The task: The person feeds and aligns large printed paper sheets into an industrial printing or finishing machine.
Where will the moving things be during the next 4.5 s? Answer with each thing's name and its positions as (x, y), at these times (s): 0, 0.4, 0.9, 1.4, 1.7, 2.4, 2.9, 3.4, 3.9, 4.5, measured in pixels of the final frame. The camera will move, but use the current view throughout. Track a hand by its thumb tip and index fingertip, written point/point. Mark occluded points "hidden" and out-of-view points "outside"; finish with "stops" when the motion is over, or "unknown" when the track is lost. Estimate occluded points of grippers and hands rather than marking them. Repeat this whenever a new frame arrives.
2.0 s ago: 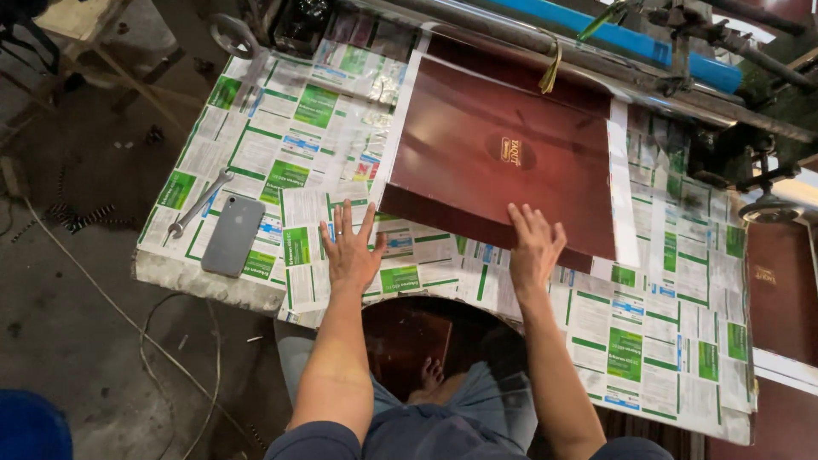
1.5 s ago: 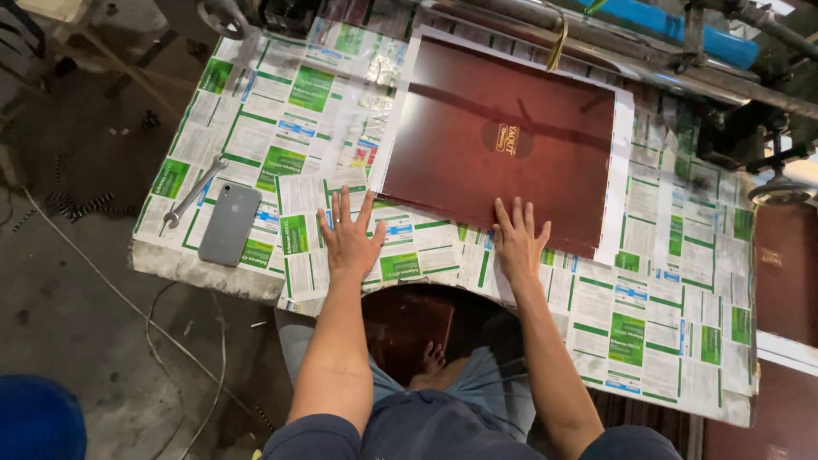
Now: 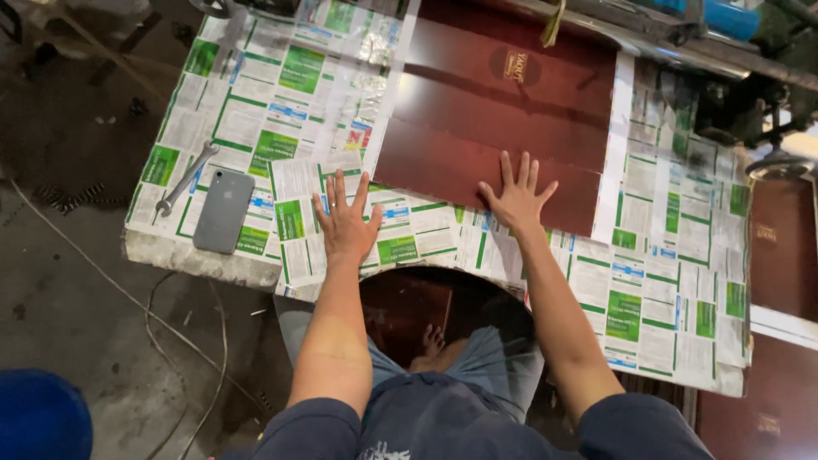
maroon printed sheet with gold logo: (511, 72) (515, 65) (524, 52) hidden hidden hidden hidden hidden hidden hidden
maroon printed sheet with gold logo: (486, 181) (486, 181) (500, 139) (521, 115) (519, 117) (510, 85) (511, 46) (511, 46) hidden hidden
maroon printed sheet with gold logo: hidden hidden hidden hidden hidden (474, 192) (501, 138) (500, 126) (504, 115) (512, 80)
right hand: (478, 188)/(505, 155) (482, 173)/(511, 145) (475, 216)/(495, 172) (494, 191)/(503, 169) (473, 214)/(495, 183) (476, 178)/(500, 147) (466, 218)/(496, 172) (507, 191)/(500, 173) (477, 217)/(498, 185) (476, 172)/(500, 140)

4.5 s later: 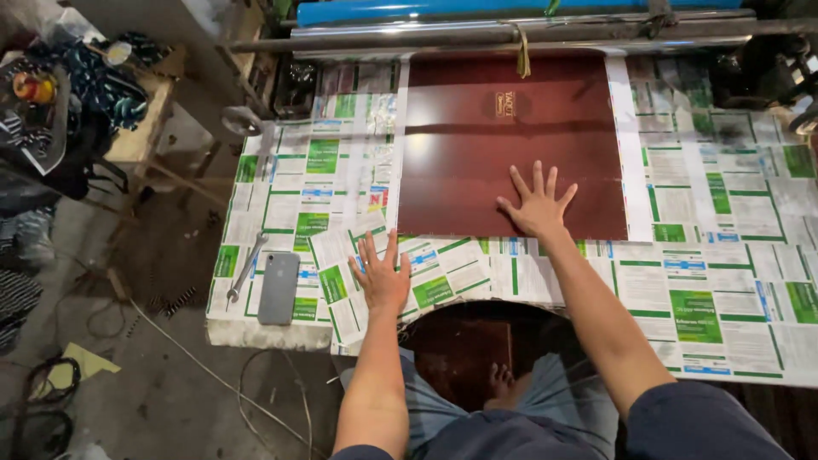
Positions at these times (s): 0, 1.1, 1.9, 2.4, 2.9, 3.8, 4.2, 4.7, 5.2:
maroon printed sheet with gold logo: (506, 112) (498, 61) hidden hidden hidden hidden hidden hidden hidden
maroon printed sheet with gold logo: (498, 217) (504, 140) (496, 107) (485, 87) (485, 87) hidden hidden hidden hidden
maroon printed sheet with gold logo: hidden hidden (499, 214) (507, 158) (516, 144) (517, 121) (516, 92) (516, 92) hidden
maroon printed sheet with gold logo: hidden hidden hidden hidden hidden (506, 222) (513, 187) (511, 166) (506, 149)
right hand: (498, 200)/(514, 166) (520, 226)/(497, 196) (499, 204)/(511, 172) (508, 237)/(513, 196) (541, 195)/(535, 182) (504, 217)/(519, 184) (498, 216)/(517, 177) (527, 222)/(522, 209) (508, 250)/(520, 218)

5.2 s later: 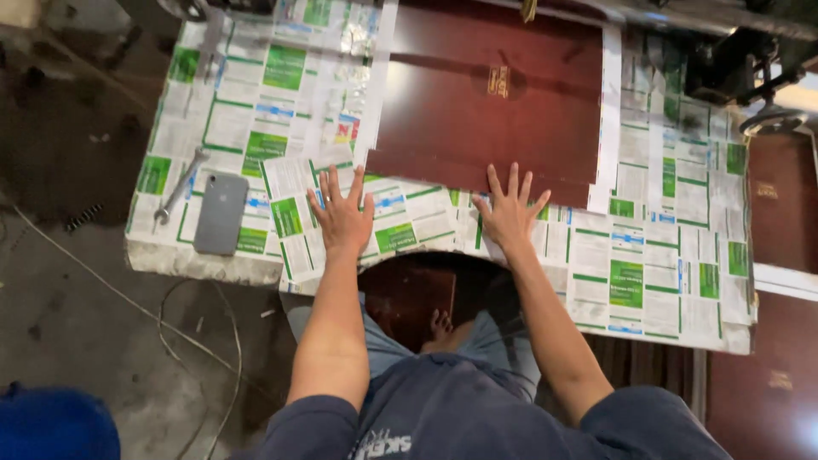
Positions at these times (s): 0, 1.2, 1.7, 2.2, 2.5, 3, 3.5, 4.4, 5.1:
maroon printed sheet with gold logo: (496, 87) (502, 10) (502, 10) hidden hidden hidden hidden hidden hidden
maroon printed sheet with gold logo: hidden (490, 116) (500, 94) (495, 71) (501, 72) (502, 36) (507, 7) hidden hidden
maroon printed sheet with gold logo: hidden hidden hidden (482, 164) (482, 164) (482, 164) (491, 99) (501, 60) (525, 3)
maroon printed sheet with gold logo: hidden hidden hidden hidden hidden hidden hidden (480, 169) (490, 134)
right hand: (473, 198)/(491, 167) (466, 176)/(488, 133) (526, 147)/(509, 132) (485, 192)/(500, 158) (482, 182)/(500, 150) (483, 139)/(503, 103) (482, 183)/(493, 140) (481, 179)/(501, 147) (481, 146)/(506, 111)

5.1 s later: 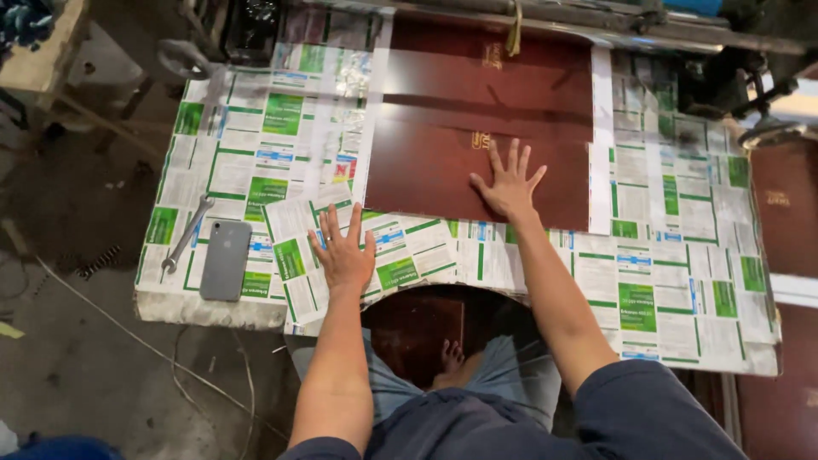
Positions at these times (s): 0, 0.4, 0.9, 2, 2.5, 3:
maroon printed sheet with gold logo: (478, 166) (477, 141) (485, 127) (486, 58) (486, 58) hidden
maroon printed sheet with gold logo: hidden hidden hidden (476, 166) (482, 140) (482, 127)
left hand: (370, 234)/(356, 203) (367, 228)/(336, 197) (370, 230)/(357, 202) (370, 231)/(357, 201) (371, 227)/(341, 197) (370, 226)/(353, 197)
right hand: (471, 178)/(493, 142) (469, 228)/(474, 183) (480, 216)/(482, 188) (469, 178)/(490, 138) (497, 205)/(486, 191) (479, 232)/(490, 200)

